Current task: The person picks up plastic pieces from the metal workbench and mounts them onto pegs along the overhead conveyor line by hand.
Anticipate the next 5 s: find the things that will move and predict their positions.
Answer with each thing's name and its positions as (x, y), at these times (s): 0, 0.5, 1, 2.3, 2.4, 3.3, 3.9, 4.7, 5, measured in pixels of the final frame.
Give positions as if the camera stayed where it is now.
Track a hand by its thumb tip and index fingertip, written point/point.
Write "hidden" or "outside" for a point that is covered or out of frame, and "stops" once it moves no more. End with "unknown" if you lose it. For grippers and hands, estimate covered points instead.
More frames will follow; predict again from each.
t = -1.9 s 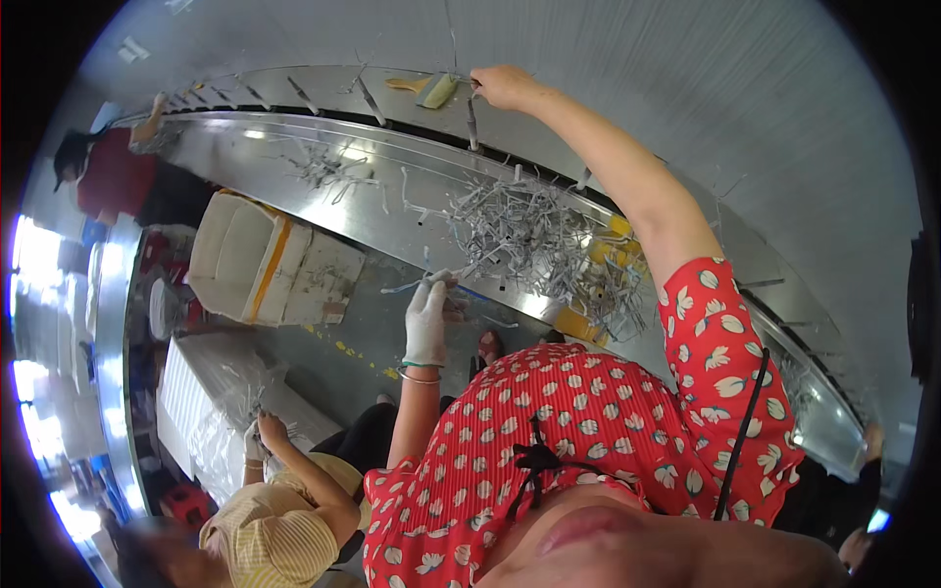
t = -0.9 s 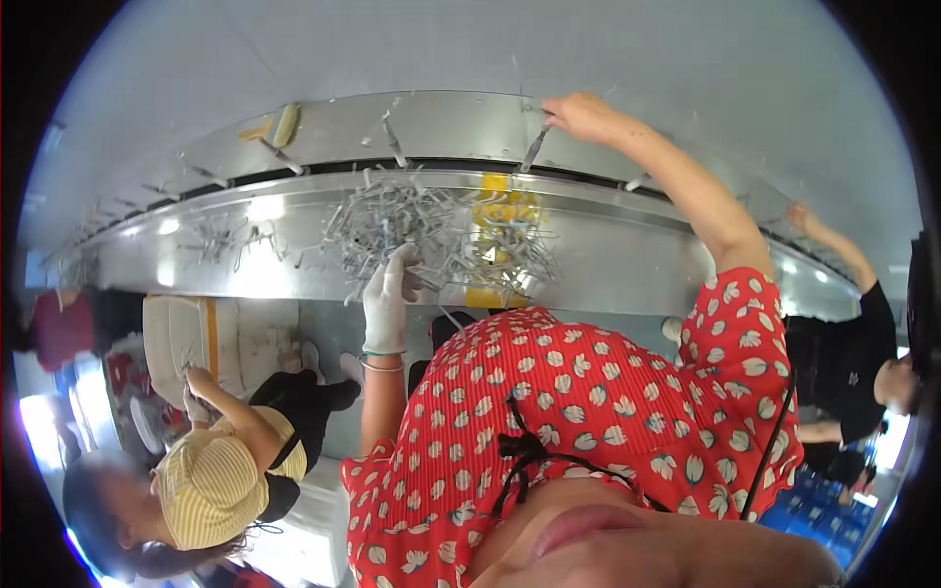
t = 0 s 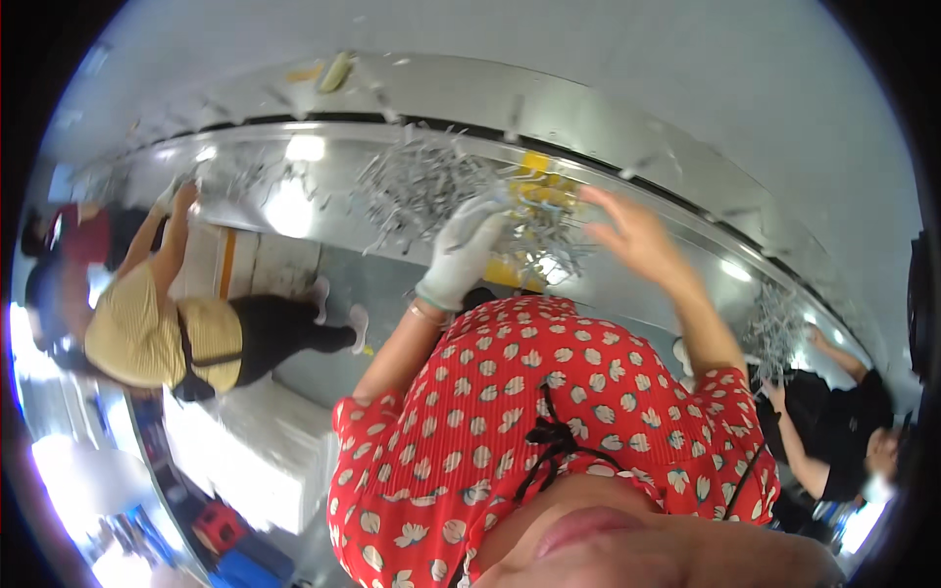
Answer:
pale blue plastic frame piece: hidden (523, 167) (548, 62) hidden hidden hidden hidden hidden hidden
large tangle of gray plastic pieces: (421, 185) (421, 185) (421, 185) (364, 186) (357, 184) (332, 184) stops
small cluster of gray plastic pieces: hidden hidden hidden (473, 231) (473, 231) (473, 231) (473, 231) (471, 222) (470, 211)
left hand: (494, 218)/(499, 198) (354, 183)/(366, 167) (362, 184)/(376, 174) (261, 200)/(257, 202) (258, 202)/(253, 204) (252, 195)/(249, 203) (282, 208)/(288, 201) (463, 247)/(464, 246) (477, 231)/(478, 233)
right hand: (598, 222)/(590, 193) (527, 183)/(516, 156) (543, 74)/(546, 70) (573, 237)/(575, 227) (571, 240)/(577, 236) (562, 207)/(563, 204) (542, 220)/(543, 208) (511, 257)/(516, 246) (520, 245)/(518, 239)

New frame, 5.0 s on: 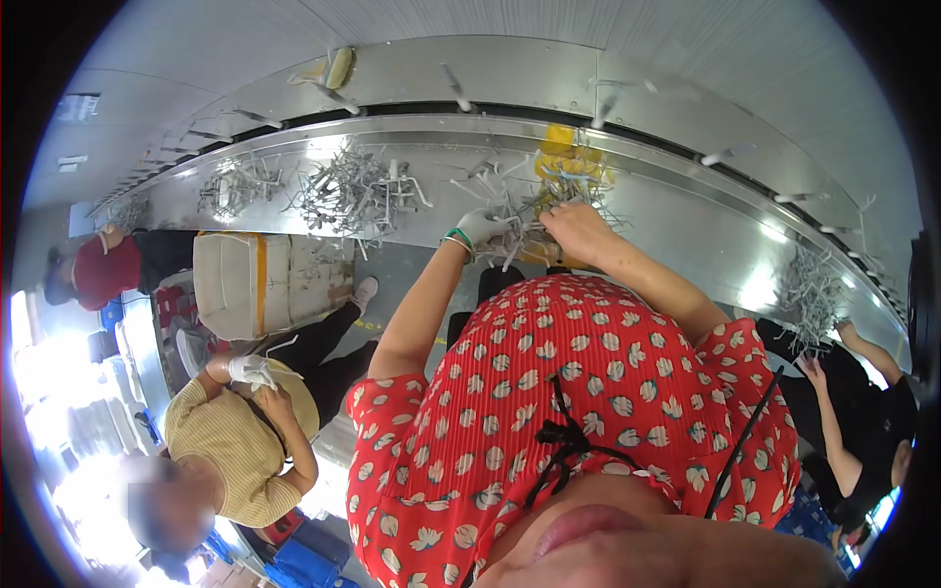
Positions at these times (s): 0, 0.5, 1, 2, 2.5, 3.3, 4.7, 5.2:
small cluster of gray plastic pieces: (500, 203) (441, 168) (405, 183) hidden hidden (371, 139) (371, 139) hidden
light gray plastic frame piece: hidden hidden hidden (608, 277) (607, 258) (500, 197) (486, 5) (874, 184)
handful of gray plastic frame pieces: hidden hidden hidden hidden hidden (369, 225) (384, 154) (341, 142)
left hand: (512, 222)/(514, 223) (438, 184)/(431, 175) (422, 178)/(421, 168) (371, 168)/(366, 163) (368, 148)/(370, 141) (352, 201)/(369, 198) (388, 171)/(399, 159) (364, 151)/(350, 152)
right hand: (556, 231)/(553, 225) (573, 214)/(570, 209) (535, 203)/(536, 196) (590, 289)/(597, 283) (578, 279)/(585, 272) (510, 210)/(505, 198) (462, 60)/(445, 44) (471, 205)/(473, 192)

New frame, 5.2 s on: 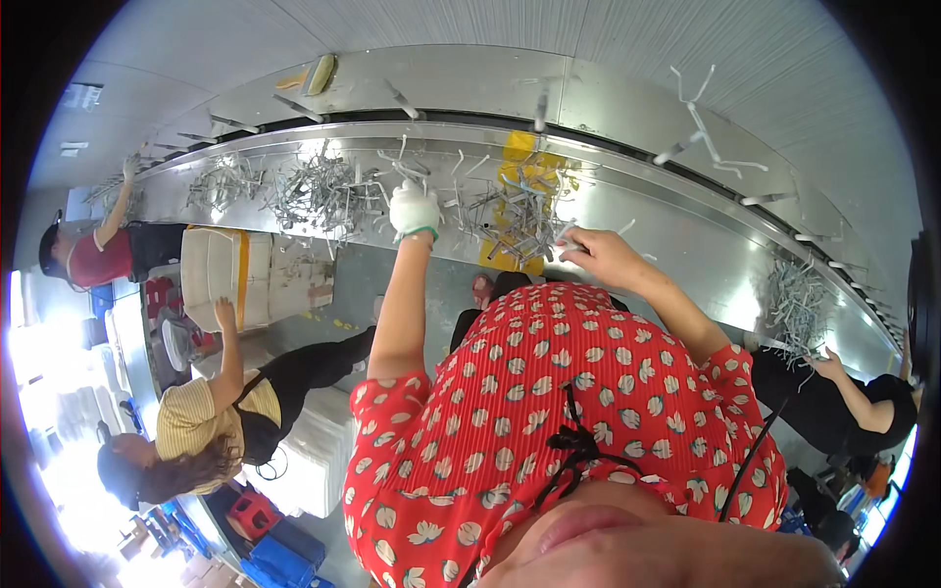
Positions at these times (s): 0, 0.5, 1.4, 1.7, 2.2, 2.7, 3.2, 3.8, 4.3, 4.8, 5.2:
light gray plastic frame piece: (570, 241) (572, 249) (615, 92) (684, 110) (562, 96) (621, 100) (678, 108) (818, 154) stops
handful of gray plastic frame pieces: (410, 179) (396, 178) (383, 198) (391, 202) (417, 191) (450, 202) (509, 200) (571, 181) (555, 175) (479, 133) (373, 153)
thin gray plastic frame piece: hidden hidden hidden hidden hidden hidden hidden hidden (538, 193) (608, 189) (457, 130)
left hand: (435, 190)/(419, 190) (409, 193)/(400, 193) (385, 195)/(378, 178) (384, 198)/(389, 179) (404, 192)/(422, 180) (445, 206)/(466, 199) (514, 196)/(525, 193) (572, 177)/(580, 188) (551, 170)/(565, 183) (487, 137)/(501, 130) (375, 148)/(388, 142)
right hand: (565, 257)/(562, 242) (573, 263)/(572, 256) (619, 106)/(623, 103) (695, 128)/(699, 125) (574, 113)/(576, 102) (638, 111)/(643, 110) (685, 136)/(684, 141) (622, 207)/(617, 202) (563, 191)/(553, 206) (588, 200)/(583, 203) (458, 145)/(458, 135)

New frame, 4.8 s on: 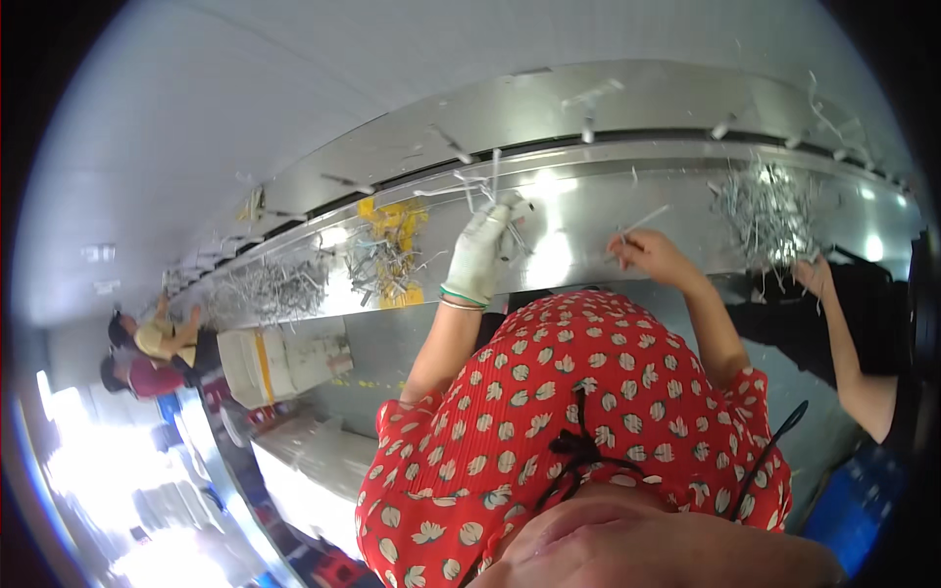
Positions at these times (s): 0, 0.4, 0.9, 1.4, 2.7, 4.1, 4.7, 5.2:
handful of gray plastic frame pieces: (491, 206) (393, 239) (398, 226) (455, 227) (366, 269) (437, 245) (322, 277) (332, 261)
thin gray plastic frame piece: (629, 235) (469, 213) (310, 143) (310, 143) hidden hidden hidden hidden
light gray plastic frame piece: hidden hidden hidden (474, 252) (454, 235) (563, 103) stops
left hand: (500, 210)/(513, 197) (394, 235)/(405, 224) (399, 241)/(402, 220) (463, 250)/(477, 231) (360, 256)/(363, 239) (448, 239)/(454, 220) (334, 280)/(343, 268) (344, 264)/(347, 266)
right hand: (612, 247)/(608, 249) (472, 230)/(470, 216) (419, 261)/(414, 246) (460, 274)/(459, 249) (465, 259)/(453, 246) (520, 177)/(512, 164) (444, 265)/(455, 284) (458, 270)/(455, 264)

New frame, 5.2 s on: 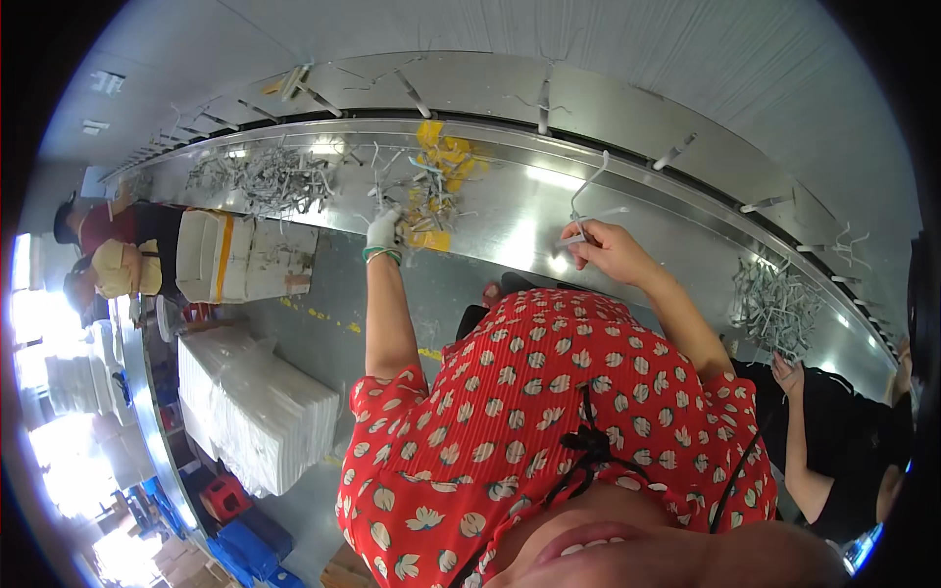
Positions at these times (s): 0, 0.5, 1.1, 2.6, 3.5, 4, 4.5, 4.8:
handful of gray plastic frame pieces: (387, 198) (339, 211) (417, 185) (507, 189) (437, 229) (462, 246) (471, 246) (497, 218)
pale blue plastic frame piece: (578, 218) (619, 261) (675, 291) (859, 231) stops
pale blue plastic frame piece: hidden hidden hidden (737, 226) (503, 114) (399, 53) (453, 56) (486, 51)
left hand: (398, 206)/(401, 209) (333, 190)/(339, 189) (417, 168)/(419, 162) (516, 181)/(517, 184) (447, 224)/(452, 233) (476, 241)/(480, 239) (477, 244)/(479, 234) (504, 206)/(508, 218)
right hand: (573, 248)/(566, 242) (562, 263)/(559, 259) (571, 262)/(573, 254) (721, 252)/(720, 254) (511, 136)/(506, 124) (415, 65)/(412, 59) (487, 73)/(483, 69) (530, 69)/(528, 66)

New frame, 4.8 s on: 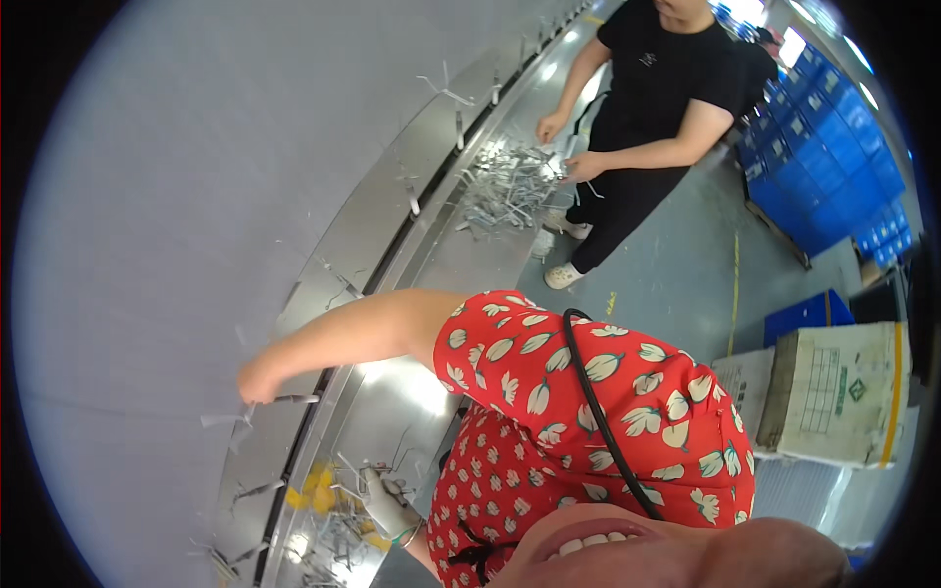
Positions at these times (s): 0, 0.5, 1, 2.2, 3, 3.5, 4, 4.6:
handful of gray plastic frame pieces: (375, 478) (383, 474) (407, 374) (391, 417) (366, 515) (364, 493) (379, 464) (379, 469)
pale blue plastic frame piece: (244, 415) (296, 366) (344, 258) hidden hidden hidden hidden hidden
dark gray plastic frame piece: hidden hidden hidden hidden (376, 439) (372, 427) (395, 402) (325, 428)
left hand: (366, 470)/(378, 469) (375, 465)/(388, 469) (398, 364)/(401, 356) (414, 407)/(398, 401) (355, 511)/(352, 498) (365, 486)/(364, 472) (385, 454)/(387, 442) (397, 464)/(391, 457)
right hand: (264, 400)/(262, 398) (304, 377)/(301, 375) unknown

